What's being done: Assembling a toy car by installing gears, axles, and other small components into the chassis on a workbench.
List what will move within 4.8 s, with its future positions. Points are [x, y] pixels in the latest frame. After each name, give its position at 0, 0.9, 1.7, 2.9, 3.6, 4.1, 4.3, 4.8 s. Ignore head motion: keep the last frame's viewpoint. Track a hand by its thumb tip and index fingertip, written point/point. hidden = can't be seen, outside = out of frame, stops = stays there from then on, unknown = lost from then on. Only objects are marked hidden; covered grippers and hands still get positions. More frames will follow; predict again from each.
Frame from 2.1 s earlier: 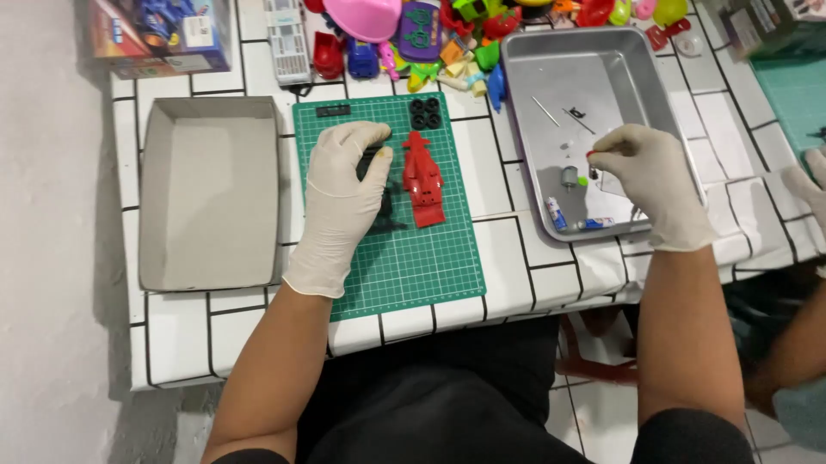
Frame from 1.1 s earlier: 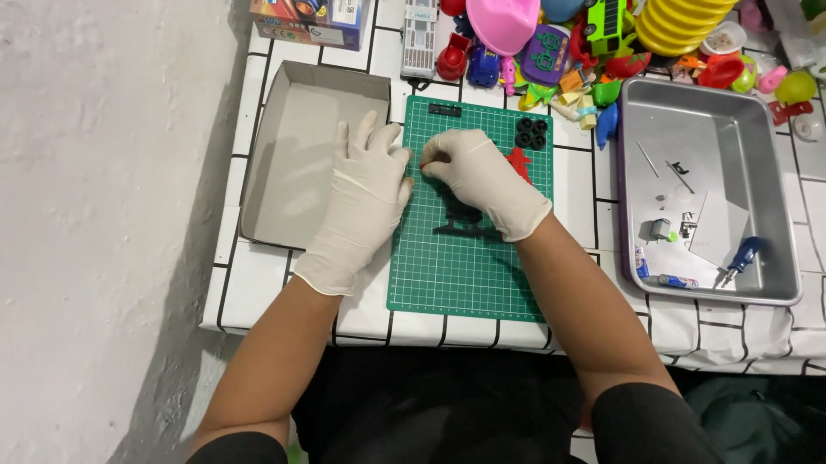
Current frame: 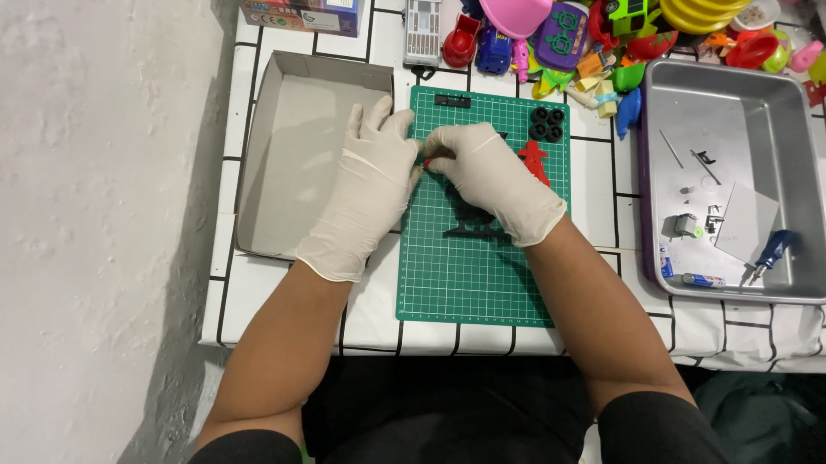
left hand: [420, 168]/[418, 148] [407, 151]/[408, 124] [410, 169]/[405, 167] [418, 165]/[409, 170] [417, 164]/[406, 171] [415, 169]/[417, 155] [414, 170]/[416, 153] [452, 141]/[447, 128]
right hand: [430, 166]/[420, 155] [419, 157]/[413, 154] [431, 173]/[438, 164] [433, 174]/[429, 164] [431, 173]/[434, 167] [435, 174]/[439, 169] [443, 155]/[445, 154] [480, 171]/[499, 197]

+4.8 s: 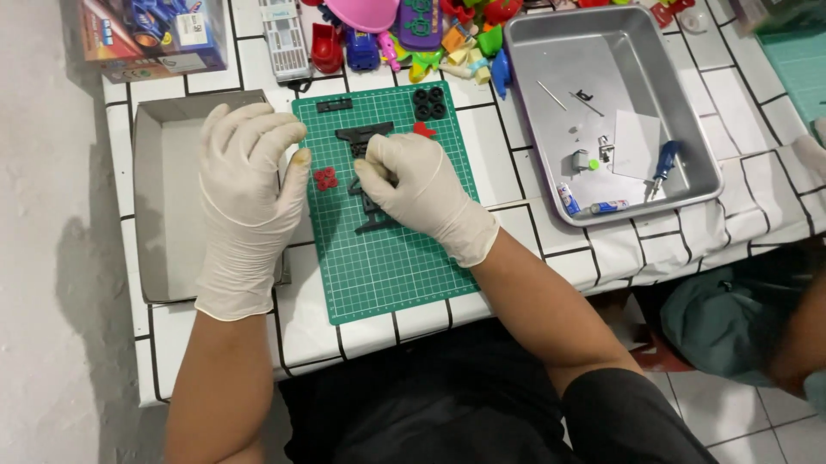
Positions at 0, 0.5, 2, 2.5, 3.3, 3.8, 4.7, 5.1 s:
small metal contact strips: [604, 147] hidden [611, 135] [405, 253] [404, 243] [397, 249] [400, 250] [394, 246]
left hand: [309, 143]/[300, 132] [384, 188]/[382, 177] [378, 188]/[382, 188] [366, 181]/[377, 175] [377, 189]/[380, 188] [388, 198]/[388, 196] stops
right hand: [358, 163]/[382, 182] [556, 174]/[553, 163] [612, 142]/[605, 129] [414, 245]/[406, 239] [412, 244]/[406, 238] [415, 259]/[409, 242] [415, 241]/[415, 241] [406, 256]/[405, 247]

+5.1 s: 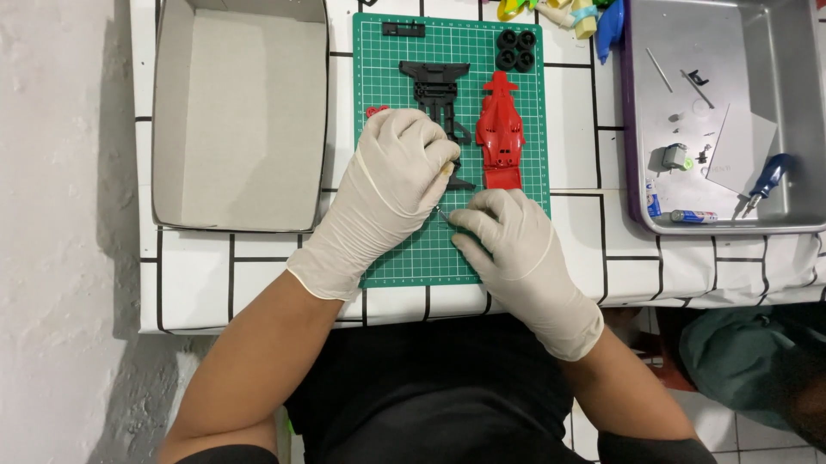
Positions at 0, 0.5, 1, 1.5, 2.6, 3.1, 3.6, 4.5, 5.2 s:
small metal contact strips: [443, 214] [444, 205] [453, 210] [451, 213] [457, 208] [464, 210] [456, 208] stops
left hand: [452, 161]/[450, 160] [451, 163]/[449, 163] [453, 224]/[444, 205] [446, 226]/[431, 216] [443, 209]/[436, 202] [445, 212]/[437, 200] [444, 206]/[434, 199] stops
right hand: [455, 228]/[456, 218] [455, 212]/[456, 207] [500, 219]/[497, 210] [464, 205]/[471, 205] [487, 200]/[486, 200] [490, 223]/[489, 214] [477, 228]/[471, 204] stops

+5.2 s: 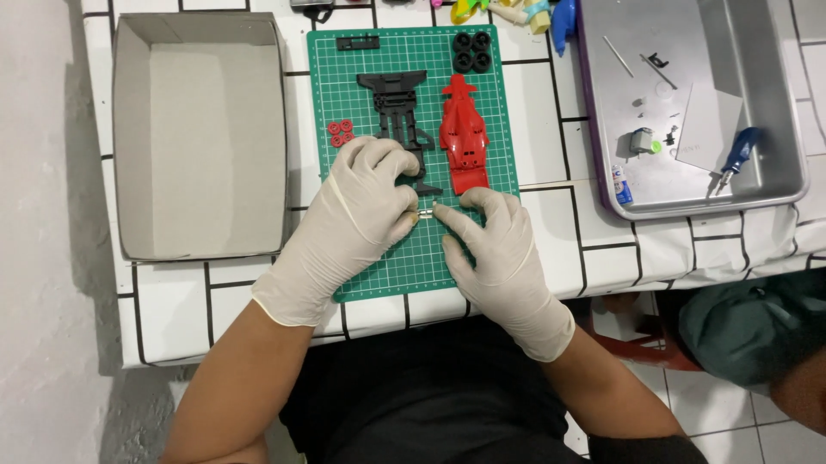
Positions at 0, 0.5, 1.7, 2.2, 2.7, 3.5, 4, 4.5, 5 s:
tiny metal screws: hidden hidden hidden hidden [668, 123] [684, 121] [701, 122] [469, 211] [399, 220]
left hand: [417, 212]/[403, 210] [442, 218]/[426, 197] [420, 176]/[409, 168] [419, 173]/[408, 168] [417, 174]/[407, 169] [416, 177]/[408, 175] [420, 181]/[413, 177] [424, 303]/[425, 242] [397, 292]/[375, 237]
right hand: [452, 234]/[439, 208] [555, 204]/[554, 189] [689, 131]/[665, 125] [685, 131]/[664, 127] [687, 128]/[666, 132] [705, 136]/[680, 130] [700, 121]/[709, 118] [470, 216]/[473, 201] [397, 225]/[404, 208]

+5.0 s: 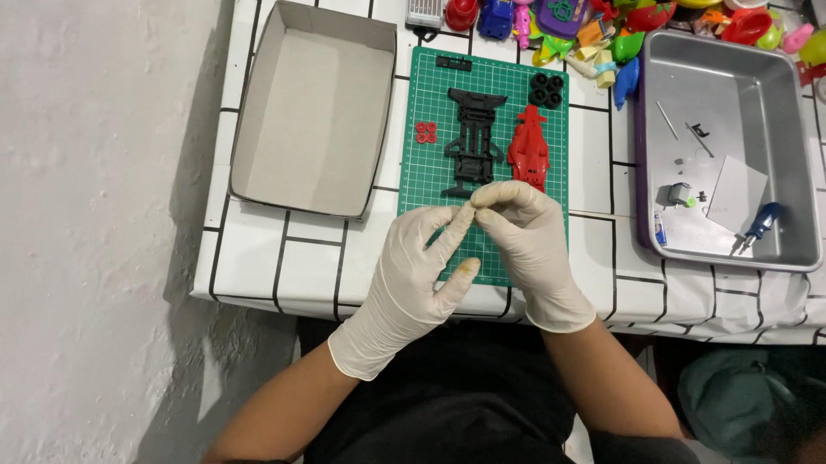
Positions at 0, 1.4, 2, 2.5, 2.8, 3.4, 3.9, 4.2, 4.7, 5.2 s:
tiny metal screws: [474, 208] [487, 211] [485, 211] [487, 215] [485, 215] [470, 235] [471, 234] [518, 199] [416, 196] [410, 198]
left hand: [476, 259]/[474, 204] [493, 292]/[481, 209] [501, 293]/[484, 211] [493, 296]/[484, 215] [489, 295]/[481, 215] [477, 237]/[471, 229] [478, 232]/[468, 217] [437, 221]/[436, 184] [421, 234]/[398, 174] [418, 233]/[392, 177]
right hand: [472, 210]/[479, 198] [485, 214]/[494, 203] [481, 214]/[489, 203] [482, 218]/[488, 207] [481, 220]/[487, 210] [468, 239]/[471, 231] [468, 241]/[471, 230] [518, 202]/[526, 193] [426, 192]/[421, 193] [419, 195]/[414, 195]

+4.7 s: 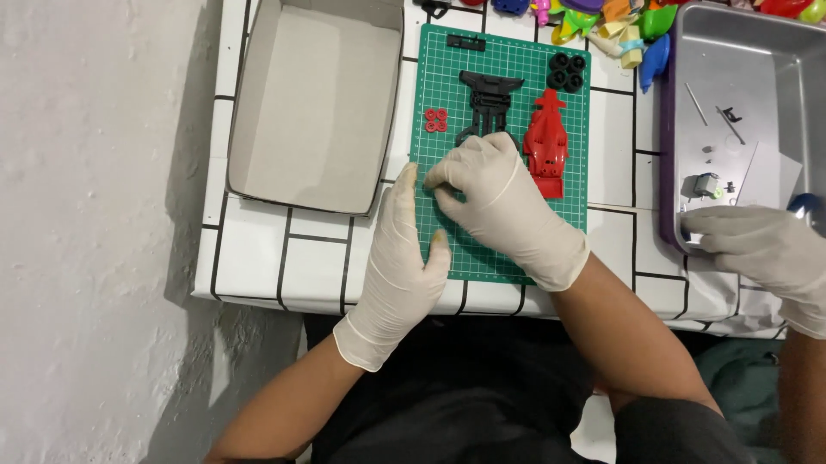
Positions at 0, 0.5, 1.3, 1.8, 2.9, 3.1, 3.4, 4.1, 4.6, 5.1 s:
left hand: [435, 231]/[410, 168] [430, 229]/[403, 171] [432, 226]/[412, 167] [432, 225]/[411, 165] [428, 224]/[406, 165] [423, 226]/[398, 171] [422, 228]/[402, 173] [420, 224]/[396, 166] [417, 217]/[406, 159] [419, 211]/[416, 157]
right hand: [438, 185]/[434, 187] [431, 187]/[426, 188] [452, 190]/[445, 183] [439, 196]/[442, 191] [448, 200]/[443, 197] [448, 198]/[441, 192] [445, 196]/[441, 194] [441, 202]/[437, 198] [538, 218]/[533, 212] [766, 159]/[770, 150]

